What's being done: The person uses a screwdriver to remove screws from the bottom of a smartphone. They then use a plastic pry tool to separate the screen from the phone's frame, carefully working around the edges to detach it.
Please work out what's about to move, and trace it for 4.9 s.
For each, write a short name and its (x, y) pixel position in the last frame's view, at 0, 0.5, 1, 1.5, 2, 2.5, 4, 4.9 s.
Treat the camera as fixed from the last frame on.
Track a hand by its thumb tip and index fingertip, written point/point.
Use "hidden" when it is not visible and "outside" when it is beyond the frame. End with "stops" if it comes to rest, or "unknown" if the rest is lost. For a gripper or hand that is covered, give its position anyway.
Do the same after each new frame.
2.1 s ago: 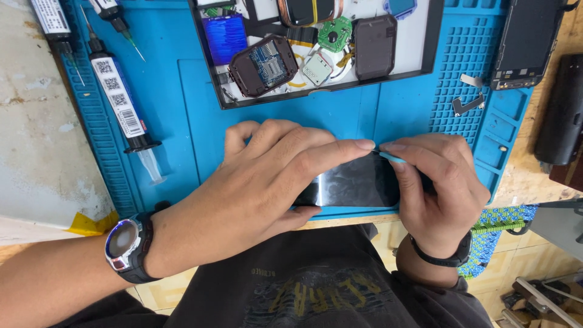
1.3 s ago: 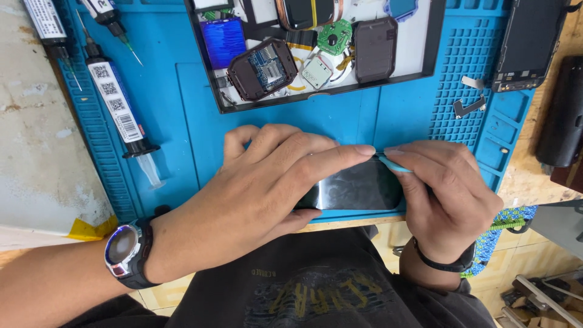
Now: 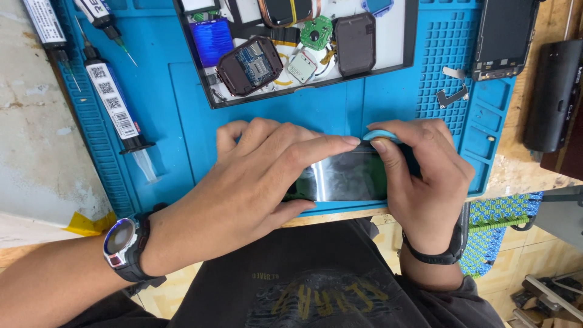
black smartphone: (328, 175) (330, 178) (327, 180) (330, 181) (329, 183) (331, 182) (358, 203) (345, 197)
light blue pry tool with thin blade: (380, 136) (375, 152) (363, 146) (363, 144) (363, 142) (362, 135) (371, 147) (371, 147)
left hand: (313, 208)/(346, 142) (315, 207)/(346, 146) (313, 206)/(343, 146) (314, 209)/(345, 147) (317, 207)/(346, 147) (315, 210)/(346, 151) (328, 231)/(360, 164) (322, 220)/(353, 165)
right hand: (379, 134)/(376, 130) (382, 152)/(376, 144) (371, 144)/(362, 134) (372, 152)/(358, 143) (364, 147)/(356, 126) (362, 144)/(352, 118) outside (395, 226)/(413, 194)

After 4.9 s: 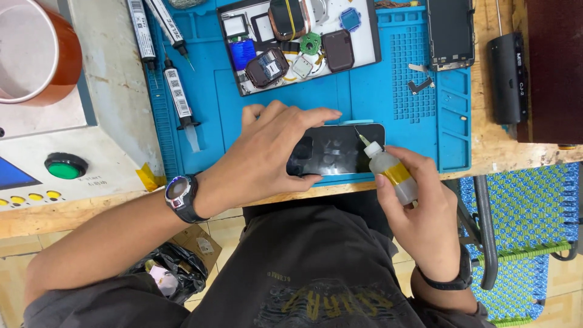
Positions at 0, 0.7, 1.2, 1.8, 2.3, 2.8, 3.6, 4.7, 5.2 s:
black smartphone: (335, 150) (334, 148) (334, 147) (329, 148) (325, 145) stops
light blue pry tool with thin blade: (358, 122) (358, 122) (358, 122) (358, 122) (349, 123) (345, 124) (344, 116) (345, 125) (341, 118)
small needle-tip bottle with yellow label: (392, 171) (503, 71) hidden hidden hidden hidden hidden hidden hidden
left hand: (322, 178)/(336, 117) (320, 176)/(335, 117) (318, 178)/(333, 117) (315, 177)/(329, 115) (318, 173)/(329, 112) (318, 166)/(328, 110) (316, 168)/(327, 108) (317, 166)/(326, 108) (317, 172)/(325, 107)
right hand: (381, 179)/(392, 151) (477, 82)/(530, 56) unknown

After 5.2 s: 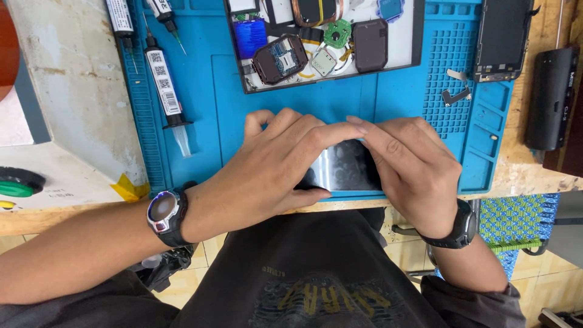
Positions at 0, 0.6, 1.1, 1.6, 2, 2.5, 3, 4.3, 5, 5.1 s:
light blue pry tool with thin blade: (365, 132) (359, 122) (360, 125) (378, 136) (380, 126) (380, 129) (373, 135) (377, 149) (368, 132) (367, 130)
left hand: (331, 194)/(355, 127) (331, 194)/(355, 132) (332, 193)/(354, 135) (331, 198)/(356, 136) stops
right hand: (367, 139)/(355, 123) (360, 129)/(350, 104) (361, 130)/(350, 107) (389, 137)/(376, 120) (385, 132)/(374, 106) (383, 132)/(371, 115) (381, 138)/(370, 115) (385, 145)/(372, 138) (373, 137)/(366, 108) (372, 135)/(366, 103)

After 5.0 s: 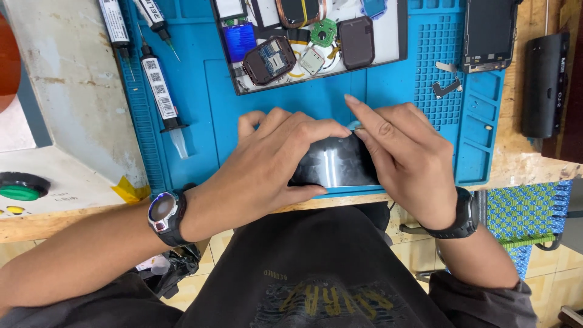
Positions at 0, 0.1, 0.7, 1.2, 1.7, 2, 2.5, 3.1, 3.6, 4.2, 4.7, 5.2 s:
black smartphone: (337, 162) (338, 162) (337, 162) (339, 160) (340, 159) (342, 160) (340, 160) (347, 160) (357, 163) (425, 177) (395, 179) (379, 169)
light blue pry tool with thin blade: (355, 126) (355, 124) (354, 123) (379, 133) (374, 137) (378, 122) (377, 126) (377, 118) (456, 154) (424, 164) (370, 183) (369, 146)
left hand: (324, 194)/(341, 134) (324, 193)/(341, 133) (324, 193)/(341, 135) (323, 193)/(340, 135) (324, 191)/(340, 134) (324, 192)/(341, 136) (321, 194)/(340, 137) (329, 193)/(340, 138) (335, 191)/(347, 142) (418, 274)/(378, 203) (352, 204)/(351, 142) (343, 196)/(334, 137)
right hand: (361, 131)/(351, 102) (360, 128)/(351, 97) (356, 128)/(343, 103) (387, 131)/(373, 117) (385, 135)/(370, 127) (381, 129)/(377, 89) (380, 130)/(375, 102) (378, 127)/(370, 88) (441, 161)/(454, 151) (422, 161)/(415, 163) (363, 197)/(371, 190) (375, 155)/(367, 137)

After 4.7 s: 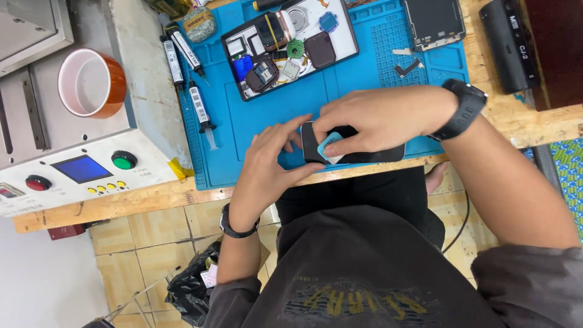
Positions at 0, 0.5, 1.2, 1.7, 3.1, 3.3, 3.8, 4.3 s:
black smartphone: (353, 142) (332, 133) (330, 131) (330, 132) (317, 125) (306, 119) (322, 130) (325, 132)
light blue pry tool with thin blade: (331, 147) (316, 114) (313, 108) (312, 110) (307, 113) stops
left hand: (323, 169)/(311, 117) (316, 162)/(300, 117) (312, 160)/(297, 114) (311, 159)/(297, 114) (305, 147)/(291, 111) (280, 133)/(288, 109) (310, 157)/(293, 113) (314, 161)/(292, 114)
right hand: (324, 157)/(336, 154) (323, 121)/(312, 107) (313, 112)/(311, 106) (312, 113)/(310, 107) (315, 108)/(306, 107) stops

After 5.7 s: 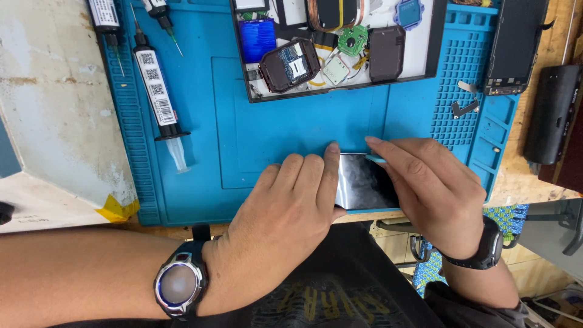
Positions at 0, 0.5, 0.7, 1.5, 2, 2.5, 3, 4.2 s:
light blue pry tool with thin blade: (375, 159) (372, 158) (372, 161) (364, 151) (365, 146) (369, 156) hidden (390, 143)
right hand: (388, 157)/(373, 141) (387, 158)/(368, 144) (384, 161)/(370, 152) (374, 156)/(362, 131) (373, 152)/(359, 125) (384, 159)/(367, 141) (405, 159)/(389, 143) (397, 156)/(389, 114)

